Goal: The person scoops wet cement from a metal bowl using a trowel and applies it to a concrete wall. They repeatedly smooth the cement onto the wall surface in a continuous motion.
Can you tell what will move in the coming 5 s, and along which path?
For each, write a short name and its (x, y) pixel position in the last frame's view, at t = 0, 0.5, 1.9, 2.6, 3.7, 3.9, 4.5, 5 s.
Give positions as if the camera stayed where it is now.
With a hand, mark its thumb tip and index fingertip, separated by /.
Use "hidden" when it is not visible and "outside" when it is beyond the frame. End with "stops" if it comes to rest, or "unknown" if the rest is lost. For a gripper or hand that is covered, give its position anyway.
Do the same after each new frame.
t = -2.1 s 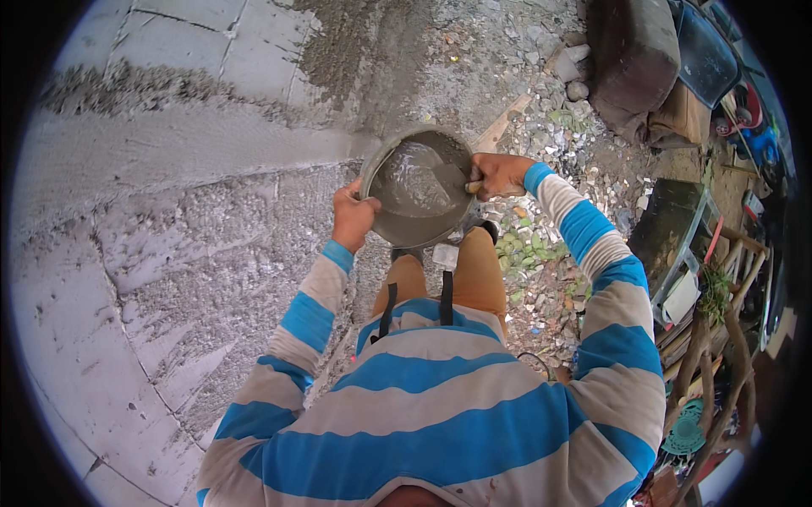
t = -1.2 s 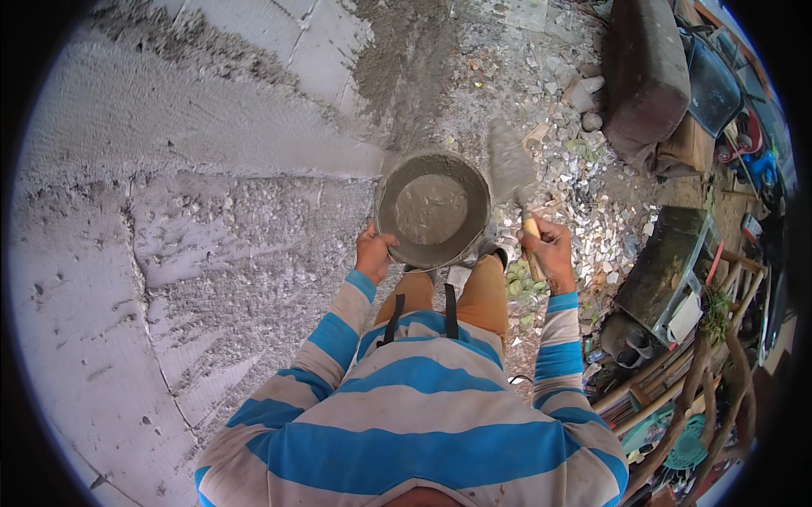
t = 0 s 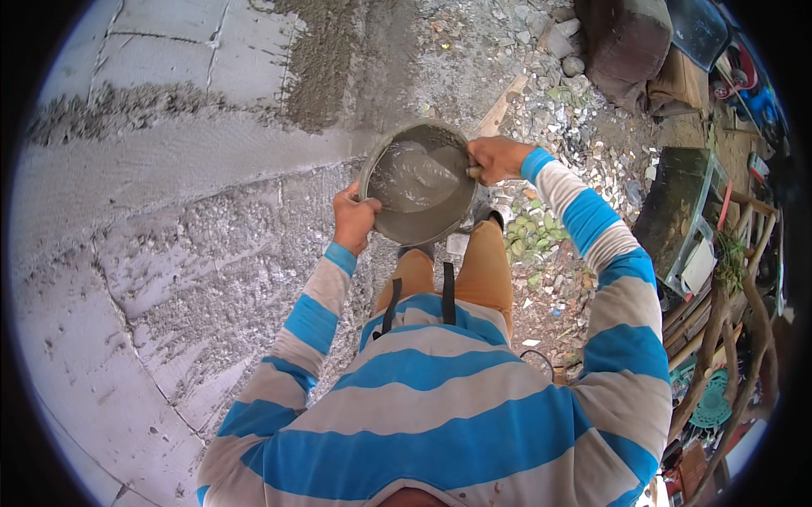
round cement bucket: (419, 183) (414, 180) (405, 187) (448, 155) (390, 182) (382, 190) (453, 151) (444, 141)
wooden-handled trowel: (454, 165) (434, 200) (456, 169) (462, 176) (240, 53) (356, 72) (482, 154) (471, 162)
left hand: (377, 206)/(380, 177) (367, 210)/(368, 181) (368, 216)/(366, 192) (396, 176)/(398, 147) (352, 232)/(346, 214) (359, 224)/(354, 203) (410, 166)/(410, 138) (398, 177)/(395, 156)
right hand: (480, 181)/(481, 171) (474, 227)/(469, 217) (479, 201)/(483, 194) (501, 197)/(497, 192) (242, 122)/(251, 93) (366, 147)/(367, 109) (512, 166)/(517, 163) (509, 186)/(499, 179)

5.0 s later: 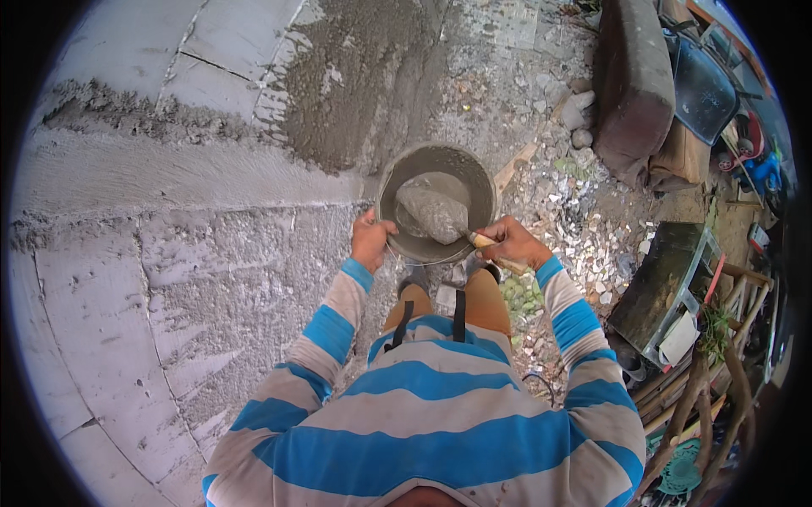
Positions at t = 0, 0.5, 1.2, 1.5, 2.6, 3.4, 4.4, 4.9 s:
round cement bucket: (436, 203) (392, 231) (414, 221) (443, 210) (420, 199) (401, 241) (424, 184) (449, 172)
wooden-handled trowel: (454, 224) (495, 151) (455, 215) (465, 189) (471, 194) (277, 158) (434, 200) (490, 151)
left hand: (393, 228)/(394, 209) (361, 261)/(359, 239) (376, 243)/(375, 224) (405, 215)/(411, 191) (386, 229)/(382, 208) (351, 269)/(353, 258) (379, 204)/(379, 182) (407, 188)/(404, 164)
right hand: (483, 249)/(477, 242) (473, 185)/(481, 179) (475, 241)/(472, 231) (489, 215)/(491, 210) (481, 232)/(479, 223) (262, 187)/(274, 160) (477, 223)/(475, 217) (508, 179)/(511, 169)

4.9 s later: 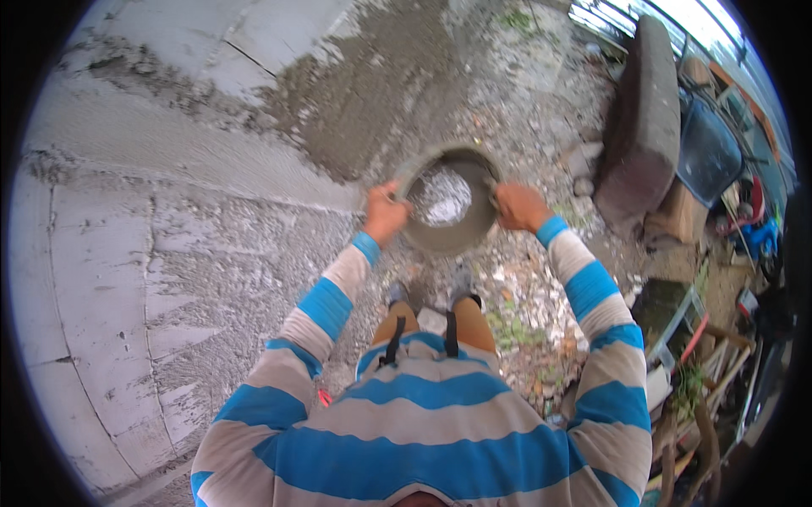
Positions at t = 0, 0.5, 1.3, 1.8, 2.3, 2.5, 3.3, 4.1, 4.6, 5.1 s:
round cement bucket: (448, 200) (436, 236) (377, 249) (337, 284) (416, 246) (432, 226) (422, 210) (367, 245) (458, 161) (476, 133)
wooden-handled trowel: (488, 188) (445, 261) (488, 205) (327, 85) (449, 259) (457, 215) (482, 214) (344, 44) (497, 140) (481, 167)
left hand: (406, 209)/(408, 185) (396, 233)/(402, 209) (341, 277)/(344, 255) (316, 304)/(315, 287) (377, 258)/(375, 238) (396, 231)/(400, 208) (381, 233)/(381, 213) (347, 265)/(346, 254) (417, 167)/(418, 144) (443, 118)/(459, 101)
right hand: (500, 216)/(505, 208) (467, 278)/(463, 275) (470, 233)/(473, 216) (303, 135)/(327, 113) (459, 281)/(457, 268) (475, 248)/(476, 241) (489, 251)/(481, 235) (311, 102)/(336, 63) (506, 172)/(508, 164) (494, 186)/(489, 183)

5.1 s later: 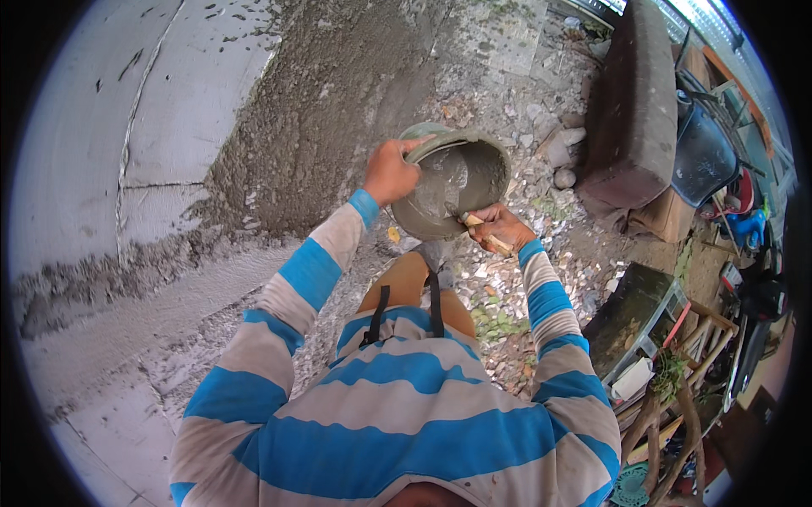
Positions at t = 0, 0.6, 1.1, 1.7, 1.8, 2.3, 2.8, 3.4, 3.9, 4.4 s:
round cement bucket: (449, 183) (418, 158) (405, 177) (451, 98) (448, 85) (473, 71) (477, 76) (487, 127) (448, 124) (391, 187)
wooden-handled trowel: (457, 213) (525, 91) outside (470, 78) (472, 93) (485, 85) (511, 54) (494, 158) (497, 118) outside
left hand: (409, 169)/(426, 142) (378, 186)/(375, 168) (367, 212)/(364, 200) (414, 117)/(404, 99) (408, 107)/(400, 86) (428, 83)/(421, 63) (429, 81)/(425, 53) (438, 119)/(436, 100) (411, 151)/(392, 140) (358, 225)/(347, 210)
right hand: (473, 234)/(467, 229) (513, 122)/(511, 124) (275, 36)/(299, 7) (507, 114)/(507, 116) (515, 115)/(514, 118) (522, 100)/(521, 100) (531, 86)/(533, 81) (520, 177)/(513, 176) (532, 152)/(519, 149) (444, 12)/(446, 16)

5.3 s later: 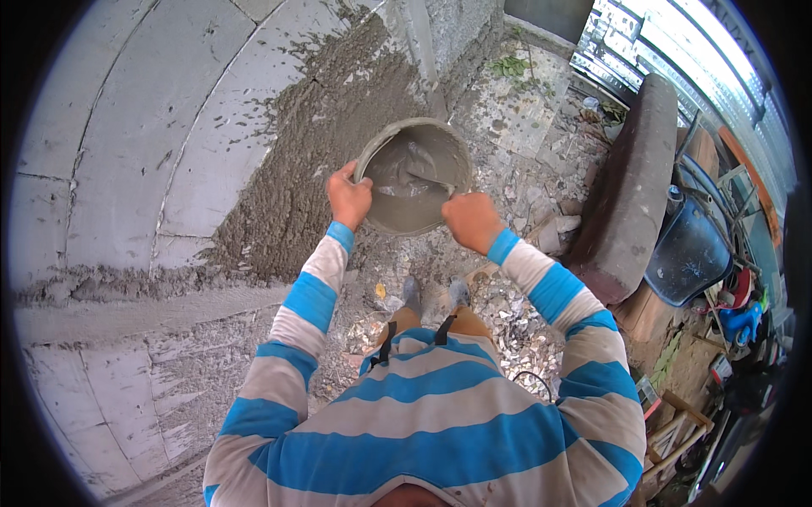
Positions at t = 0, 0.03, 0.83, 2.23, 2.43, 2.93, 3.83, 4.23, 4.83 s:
round cement bucket: (412, 176) (415, 176) (432, 210) (375, 234) (380, 221) (351, 220) (352, 327) (327, 318) (310, 412)
wooden-handled trowel: (434, 181) (437, 181) (431, 239) (418, 209) (427, 216) (357, 214) (370, 343) (365, 334) (568, 192)
left hand: (366, 179)/(363, 160) (369, 177)/(366, 157) (389, 196)/(386, 180) (335, 254)/(323, 249) (339, 229)/(328, 223) (303, 231)/(296, 219) (327, 317)/(319, 307) (297, 341)/(286, 335) (300, 434)/(297, 434)
right hand: (457, 209)/(456, 209) (460, 208)/(460, 207) (452, 263)/(442, 257) (433, 250)/(432, 224) (447, 241)/(442, 228) (402, 237)/(403, 238) (391, 352)/(382, 346) (385, 359)/(377, 343) (510, 172)/(510, 176)

